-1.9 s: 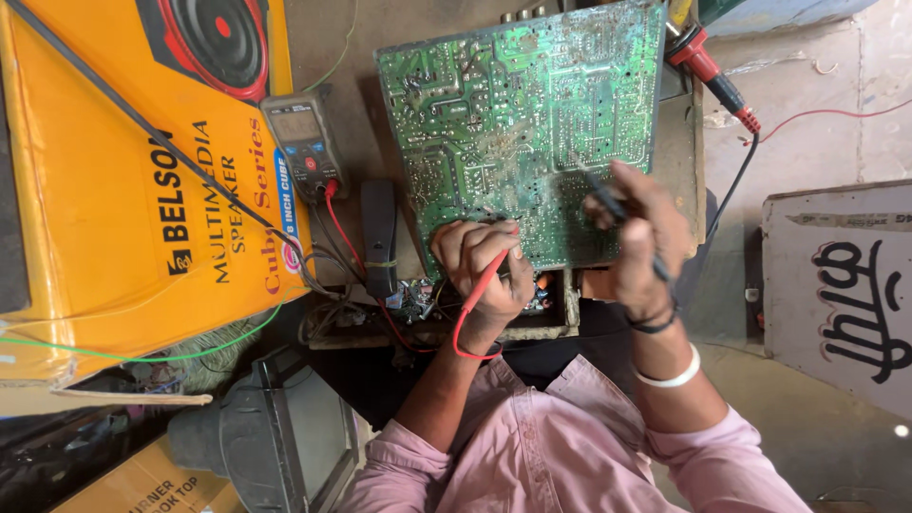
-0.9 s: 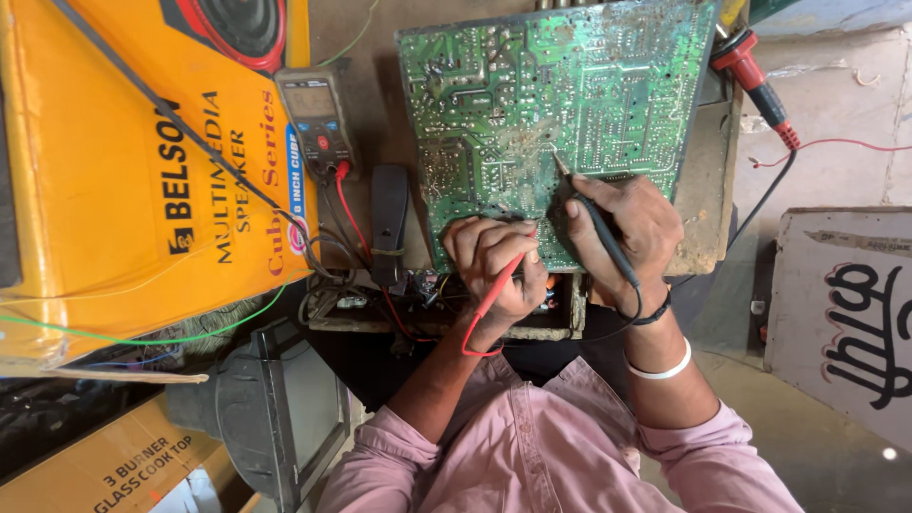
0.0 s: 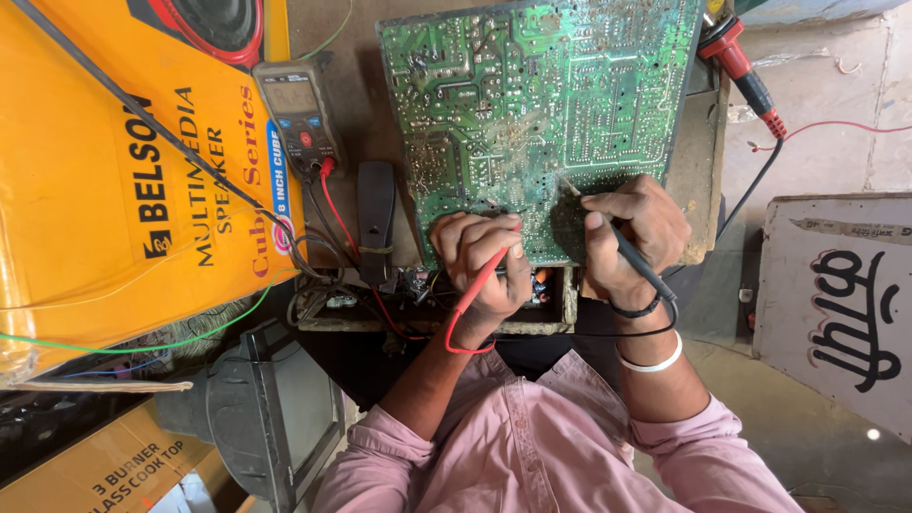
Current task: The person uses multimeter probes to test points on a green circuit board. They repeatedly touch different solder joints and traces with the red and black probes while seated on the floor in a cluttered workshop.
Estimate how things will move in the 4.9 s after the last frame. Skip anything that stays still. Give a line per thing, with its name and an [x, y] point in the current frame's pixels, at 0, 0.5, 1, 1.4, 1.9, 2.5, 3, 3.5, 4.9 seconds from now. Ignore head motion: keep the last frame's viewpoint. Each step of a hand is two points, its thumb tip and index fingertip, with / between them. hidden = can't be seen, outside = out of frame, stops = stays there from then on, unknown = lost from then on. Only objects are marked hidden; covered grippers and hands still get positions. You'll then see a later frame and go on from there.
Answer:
red multimeter probe: [482, 278] [473, 279] [476, 274] [478, 271] [479, 267] [477, 268] [480, 270] [482, 272] [387, 248]
black multimeter probe: [621, 245] [595, 257] [592, 255] [589, 254] [591, 254] [593, 251] [593, 249] [590, 249] [515, 243]
left hand: [520, 237]/[512, 231] [507, 235]/[502, 228] [510, 231]/[503, 223] [509, 227]/[502, 222] [509, 228]/[503, 221] [508, 228]/[502, 222] [512, 229]/[507, 222] [512, 227]/[505, 222] [420, 214]/[414, 206]
right hand: [593, 204]/[599, 205] [557, 230]/[555, 226] [555, 230]/[549, 221] [550, 225]/[551, 221] [554, 227]/[552, 219] [555, 225]/[553, 217] [558, 225]/[553, 217] [554, 223]/[554, 215] [491, 228]/[503, 222]

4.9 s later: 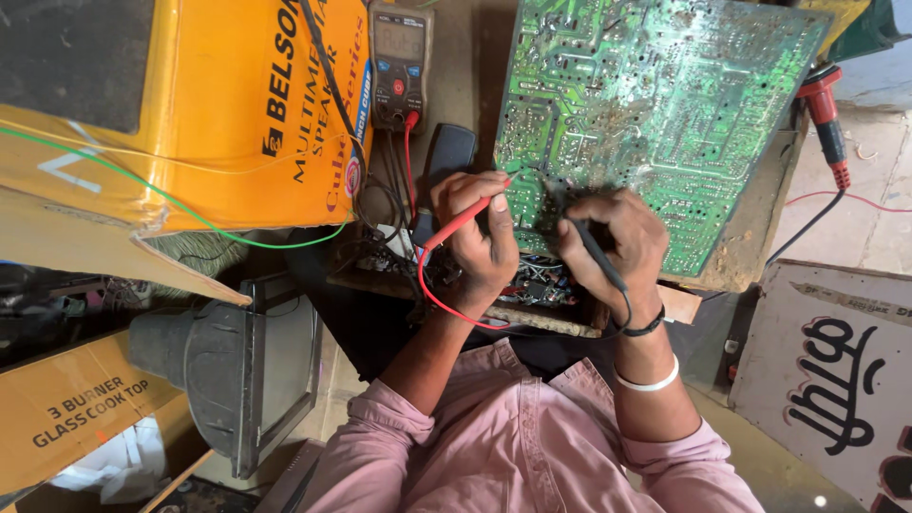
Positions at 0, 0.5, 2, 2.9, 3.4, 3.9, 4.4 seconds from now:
red multimeter probe: [459, 221] [470, 225] [444, 216] [448, 219] [444, 214] [443, 203] [450, 210]
black multimeter probe: [587, 241] [591, 245] [578, 244] [570, 240] [571, 236] [569, 221] [569, 215]
left hand: [499, 193]/[497, 183] [514, 198]/[511, 189] [478, 198]/[474, 183] [487, 197]/[482, 184] [484, 193]/[481, 180] [480, 186]/[475, 170] [485, 187]/[483, 171]
right hand: [564, 221]/[580, 217] [571, 221]/[589, 225] [554, 227]/[568, 226] [549, 226]/[556, 215] [550, 225]/[558, 213] [564, 226]/[566, 199] [562, 221]/[570, 201]

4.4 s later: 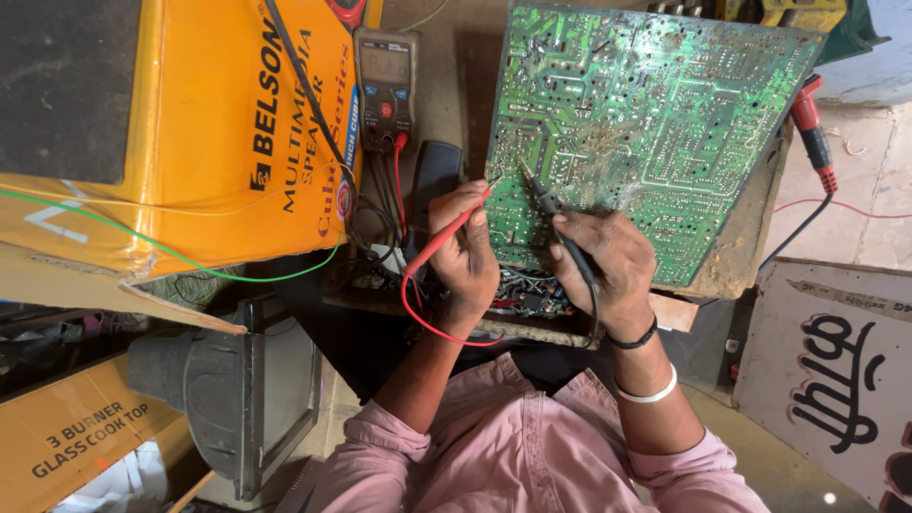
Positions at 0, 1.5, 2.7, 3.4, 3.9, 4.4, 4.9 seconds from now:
red multimeter probe: [445, 234] [447, 238] [455, 235] [457, 236] [459, 243] stops
black multimeter probe: [563, 235] [562, 237] [794, 303] [779, 297] [720, 280] [682, 270] [684, 265]
left hand: [479, 211]/[477, 195] [482, 210]/[479, 197] [488, 211]/[480, 194] [490, 214]/[484, 196] [493, 215]/[486, 200] stops
right hand: [556, 241]/[563, 222] [556, 236]/[560, 221] [831, 274]/[799, 219] [799, 249]/[766, 212] [698, 238]/[718, 217] [646, 238]/[660, 229] [649, 234]/[666, 223]

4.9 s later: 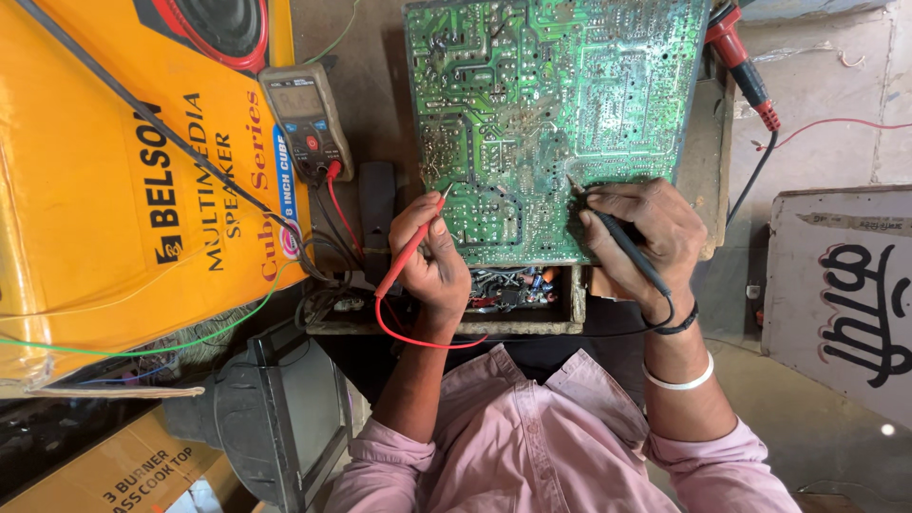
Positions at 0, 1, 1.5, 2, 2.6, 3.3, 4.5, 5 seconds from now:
black multimeter probe: [623, 241] [621, 241] [628, 236] [621, 235] [626, 233] [666, 258] [669, 265] [652, 264]
left hand: [437, 221]/[427, 205] [449, 223]/[447, 211] stops
right hand: [585, 214]/[599, 201] [583, 215]/[597, 203] [591, 207]/[606, 197] [585, 207]/[597, 194] [595, 206]/[607, 198] [635, 206]/[653, 209] [632, 213]/[653, 220] [603, 225]/[626, 224]

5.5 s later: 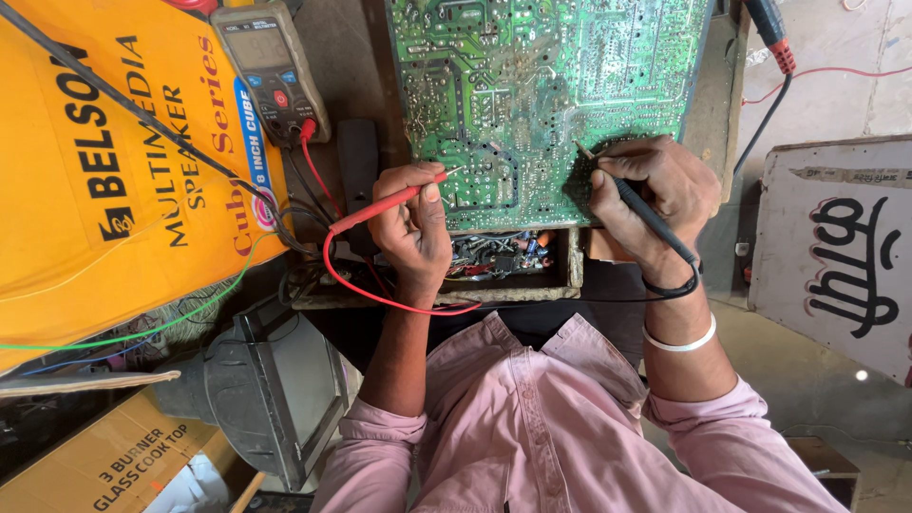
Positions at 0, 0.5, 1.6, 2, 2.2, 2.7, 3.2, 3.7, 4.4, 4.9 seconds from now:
black multimeter probe: [643, 211] [654, 215] [587, 294] [589, 287] [590, 287] [622, 282] [619, 278] [683, 245] [738, 186] [741, 187]
left hand: [432, 185]/[430, 175] [429, 184]/[426, 173] [427, 182]/[425, 173] [429, 181]/[425, 173] [425, 180]/[419, 171] [426, 182]/[420, 174] [427, 180]/[421, 171] [426, 173]/[417, 163] stops
right hand: [593, 171]/[613, 169] [597, 177]/[618, 179] [547, 270]/[559, 258] [557, 251]/[561, 240] [558, 252]/[565, 241] [592, 242]/[594, 234] [591, 238]/[590, 229] [656, 203]/[671, 190] [702, 146]/[709, 138] [695, 146]/[696, 149]

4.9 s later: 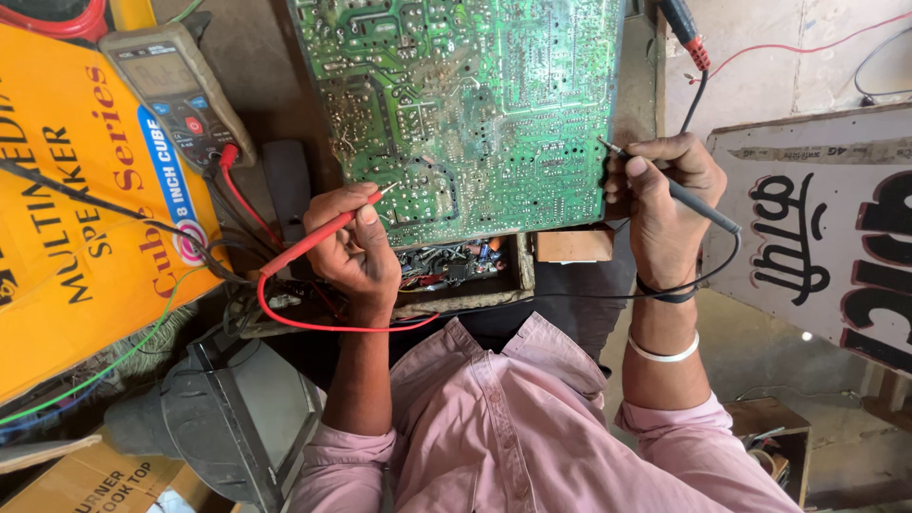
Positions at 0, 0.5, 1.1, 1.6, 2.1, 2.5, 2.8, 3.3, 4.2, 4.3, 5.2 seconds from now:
red multimeter probe: [319, 235] [334, 232] [382, 213] [375, 220] [366, 227] [360, 233] [356, 239] [349, 243] stops
black multimeter probe: [680, 192] [707, 202] [704, 217] [725, 224] [706, 211] [709, 202] [713, 197] [718, 165] [722, 145] [723, 145] [718, 157]
left hand: [367, 204]/[355, 193] [374, 210]/[358, 192] [395, 198]/[379, 184] unknown
right hand: [634, 154]/[635, 156] [661, 161]/[641, 150] [655, 191]/[656, 169] [686, 196]/[689, 172] [657, 191]/[659, 173] [651, 173]/[652, 158] [651, 165]/[648, 154] [651, 153]/[640, 149] [651, 133]/[641, 131] [650, 134]/[642, 130] [649, 140]/[635, 135]

